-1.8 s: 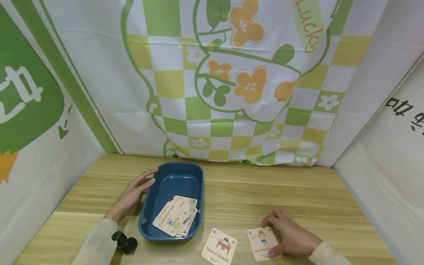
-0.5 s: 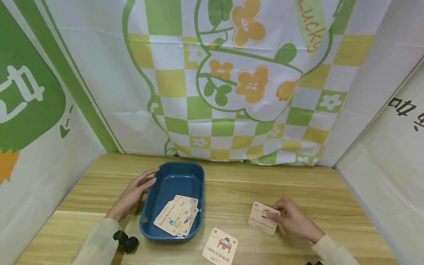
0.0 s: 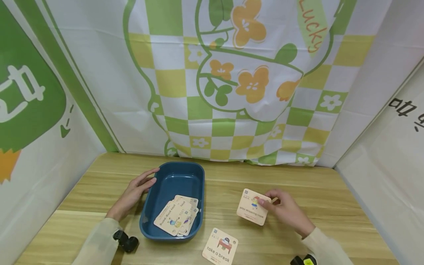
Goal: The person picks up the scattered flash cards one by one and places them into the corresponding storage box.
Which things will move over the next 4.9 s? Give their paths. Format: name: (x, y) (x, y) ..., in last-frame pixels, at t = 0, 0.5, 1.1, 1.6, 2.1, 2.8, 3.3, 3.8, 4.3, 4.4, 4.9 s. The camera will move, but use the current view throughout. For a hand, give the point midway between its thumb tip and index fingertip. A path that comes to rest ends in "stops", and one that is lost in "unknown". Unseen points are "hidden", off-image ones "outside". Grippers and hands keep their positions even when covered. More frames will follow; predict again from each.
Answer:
"play skipping rope" flash card: (254, 207) (233, 201) (211, 199) (203, 205) (196, 210) (186, 214) (184, 212) stops
"take a break" flash card: (220, 247) (220, 247) (220, 247) (220, 247) (220, 247) (220, 247) (220, 247) (220, 247) (220, 247) (220, 247) (224, 235)
right hand: (252, 199) (231, 193) (210, 192) (201, 196) (197, 201) (192, 204) (194, 204) (205, 217) (214, 241) (215, 243) (223, 235)

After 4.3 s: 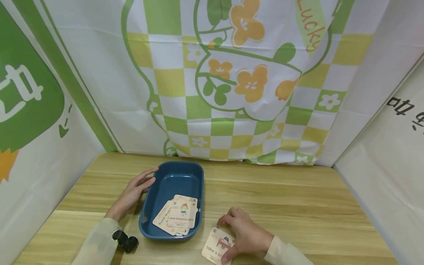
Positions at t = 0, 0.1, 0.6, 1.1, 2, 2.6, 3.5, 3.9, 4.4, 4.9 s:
"take a break" flash card: (219, 247) (219, 246) (223, 235) (225, 233) (226, 234) (227, 225) (235, 209) (233, 201) (222, 197) (203, 195)
right hand: (213, 240) (214, 242) (222, 235) (227, 232) (230, 228) (233, 220) (237, 196) (236, 190) (225, 186) (207, 184)

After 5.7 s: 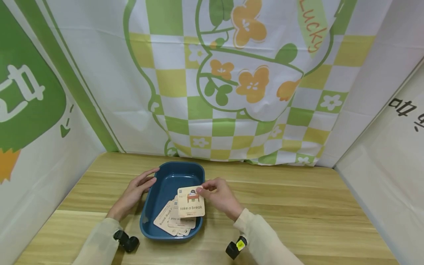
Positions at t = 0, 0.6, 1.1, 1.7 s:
"take a break" flash card: (191, 202) (186, 208) (186, 211) (185, 212)
right hand: (191, 190) (185, 195) (191, 194) (210, 189)

